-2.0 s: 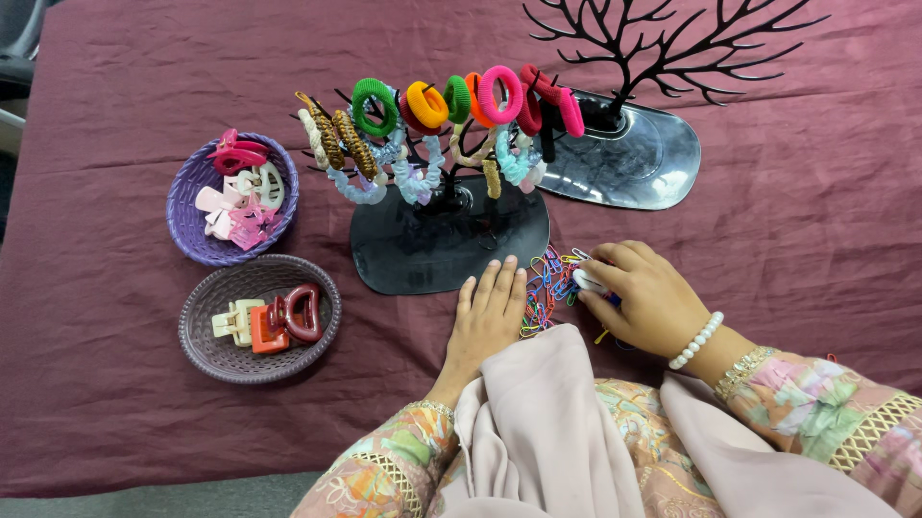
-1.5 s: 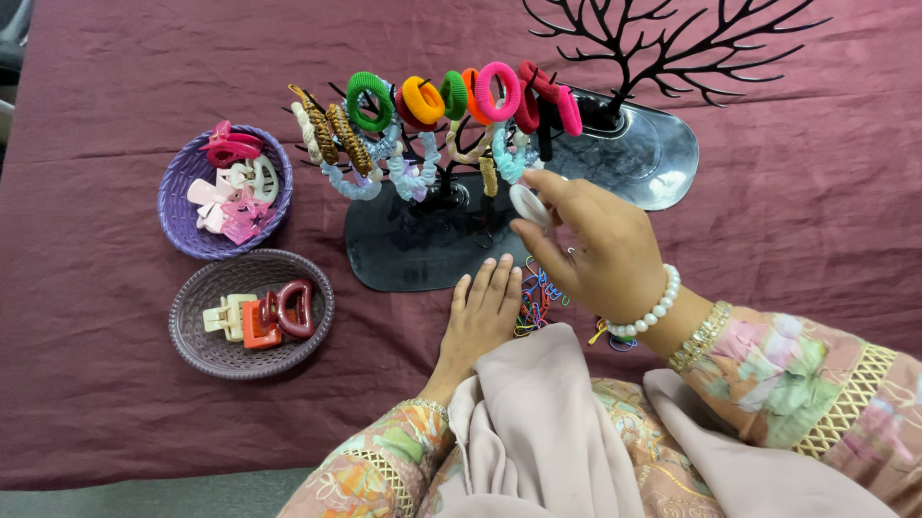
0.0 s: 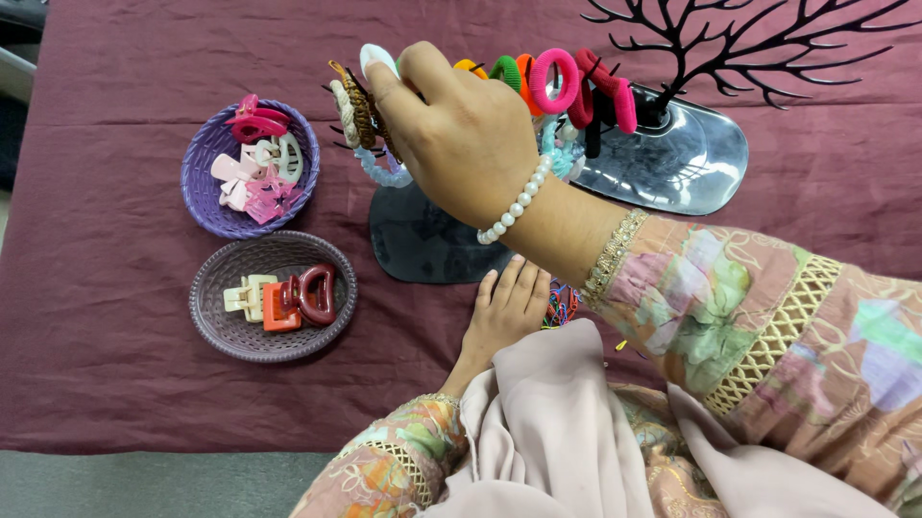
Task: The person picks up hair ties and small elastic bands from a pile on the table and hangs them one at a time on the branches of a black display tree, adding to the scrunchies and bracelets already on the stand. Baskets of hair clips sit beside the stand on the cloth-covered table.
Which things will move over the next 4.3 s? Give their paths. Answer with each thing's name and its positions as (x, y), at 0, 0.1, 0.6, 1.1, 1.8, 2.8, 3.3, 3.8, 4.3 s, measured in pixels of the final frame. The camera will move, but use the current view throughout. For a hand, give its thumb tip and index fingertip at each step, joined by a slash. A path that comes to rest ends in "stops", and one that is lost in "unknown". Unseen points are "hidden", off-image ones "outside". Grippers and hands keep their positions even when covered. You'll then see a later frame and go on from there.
blue hair tie: hidden hidden hidden hidden hidden (620, 300) (578, 291) (565, 293) (385, 186)
left hand: (540, 293)/(542, 270) (541, 294)/(543, 269) (539, 296)/(541, 272) (545, 315)/(540, 283) (539, 306)/(544, 268) (557, 322)/(542, 266) (582, 313)/(577, 280) (564, 306)/(568, 296) (392, 203)/(387, 187)
right hand: (386, 101)/(366, 60) (385, 113)/(368, 70) (407, 141)/(375, 88) (538, 288)/(529, 254) (633, 309)/(634, 274) (633, 308)/(630, 294) (589, 298)/(584, 281) (581, 299)/(569, 279) (577, 330)/(573, 281)

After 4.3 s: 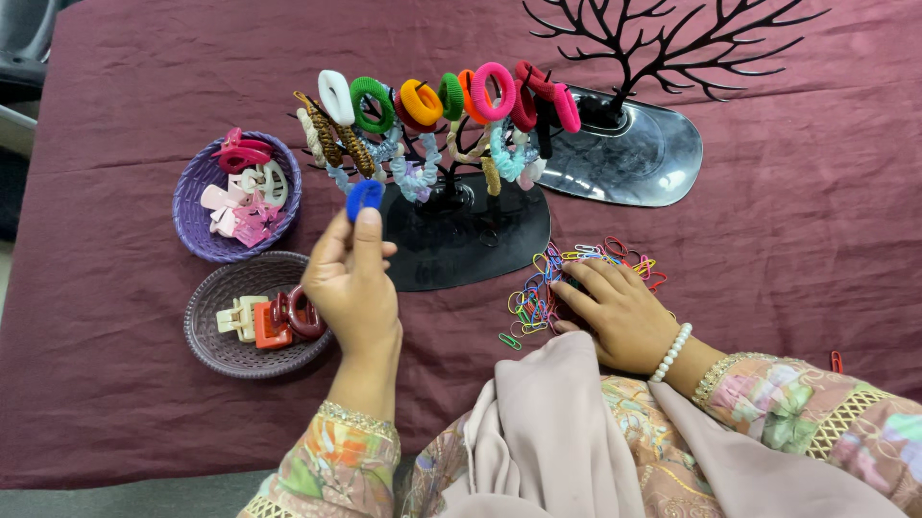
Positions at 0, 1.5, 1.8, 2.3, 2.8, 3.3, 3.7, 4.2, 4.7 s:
blue hair tie: (364, 200) (301, 110) (303, 111) (311, 111) stops
green hair tie: hidden hidden hidden hidden hidden hidden hidden (676, 331) (656, 318)
left hand: (371, 216)/(365, 201) (325, 139)/(298, 111) (338, 159)/(300, 127) (438, 232)/(427, 213) (474, 263)/(463, 243) (537, 317)/(534, 288) (525, 305)/(518, 278) (527, 299)/(505, 268) (530, 303)/(512, 271)
right hand: (560, 328)/(553, 282) (564, 328)/(552, 281) (565, 327)/(553, 280) (568, 316)/(565, 276) (578, 308)/(580, 288) (585, 297)/(581, 284) (646, 271)/(639, 258) (674, 296)/(667, 282) (659, 329)/(671, 323)

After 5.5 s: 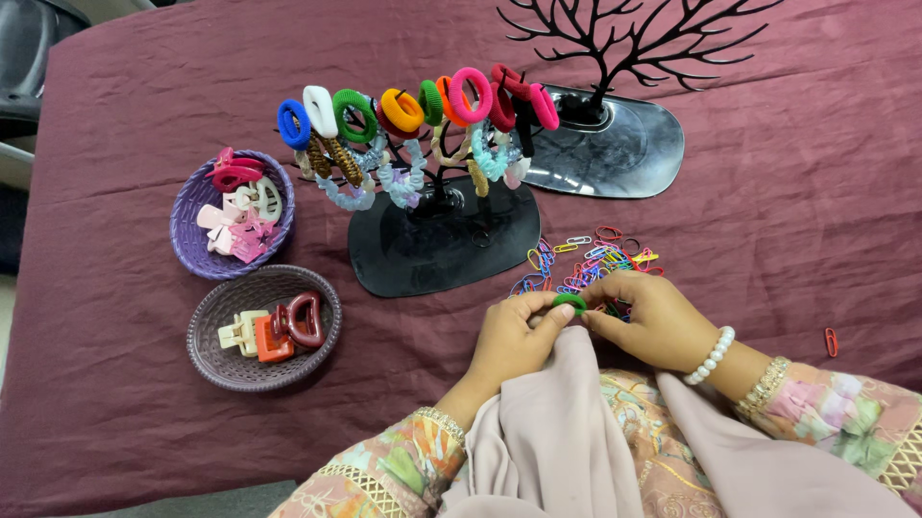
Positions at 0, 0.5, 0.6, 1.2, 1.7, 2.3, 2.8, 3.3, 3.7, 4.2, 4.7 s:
green hair tie: (569, 304) (407, 246) (366, 235) (282, 188) (294, 186) (304, 184) stops
left hand: (567, 311)/(570, 306) (412, 252)/(410, 244) (371, 243)/(365, 233) (279, 195)/(288, 189) (285, 191)/(293, 184) (336, 232)/(342, 229) (481, 292)/(446, 251) (469, 278)/(435, 245) (499, 278)/(459, 238) (562, 309)/(521, 255) (589, 326)/(562, 263)
right hand: (589, 320)/(586, 303) (587, 320)/(587, 304) (583, 319)/(586, 304) (581, 317)/(585, 303) (580, 316)/(585, 304) (593, 310)/(594, 299) (603, 302)/(598, 286) (602, 297)/(600, 287) (607, 297)/(602, 287) stops

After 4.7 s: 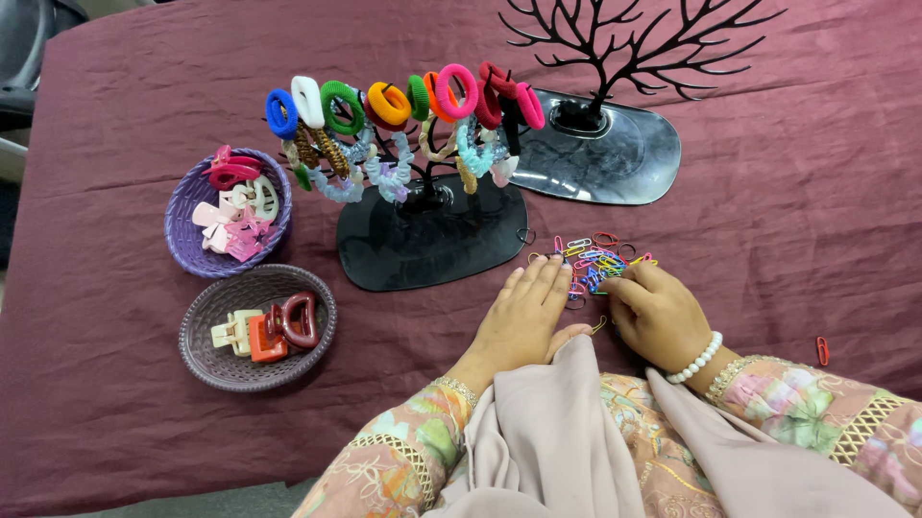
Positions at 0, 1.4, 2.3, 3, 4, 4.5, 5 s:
pile of colorful paper clips and elastics: (589, 268) (577, 266) (581, 270) (589, 278) (602, 266) (611, 246) (613, 253)
left hand: (588, 330)/(563, 266) (548, 302)/(549, 254) (481, 283)/(475, 247) (476, 282)/(473, 242) (493, 286)/(469, 237) (501, 291)/(470, 237) (500, 289)/(471, 242)
right hand: (611, 297)/(604, 285) (578, 268)/(619, 222) (517, 308)/(515, 246) (517, 345)/(486, 311) (544, 338)/(518, 284) (575, 322)/(578, 259) (615, 285)/(612, 253)

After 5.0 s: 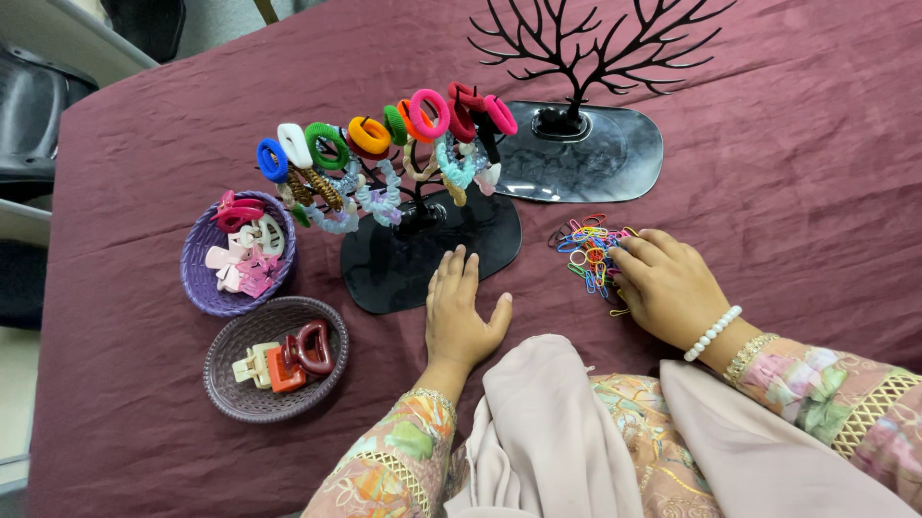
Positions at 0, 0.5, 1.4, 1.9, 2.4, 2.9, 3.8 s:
black display tree with scrunchies: (422, 214) (420, 212) (400, 217) stops
bare black display tree: (572, 115) (572, 115) (584, 114) (600, 137) (602, 149) stops
pile of colorful paper clips and elastics: (599, 256) (638, 266) stops
left hand: (505, 298)/(472, 255) (505, 290)/(471, 255) (502, 281)/(452, 252) stops
right hand: (620, 283)/(613, 251) (605, 282)/(608, 247) (591, 209)/(607, 170) (633, 224)/(632, 193) (637, 240)/(636, 204) (600, 316)/(588, 287) (643, 258)/(650, 247)

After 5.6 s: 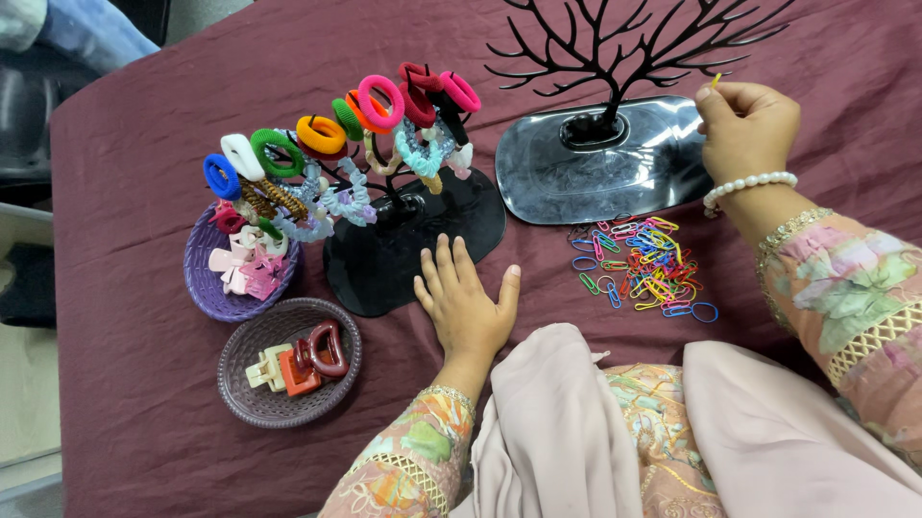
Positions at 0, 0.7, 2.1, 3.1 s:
right hand: (702, 86)/(701, 94) (702, 81)/(700, 95) (707, 99)/(716, 87) (619, 277)/(616, 257)

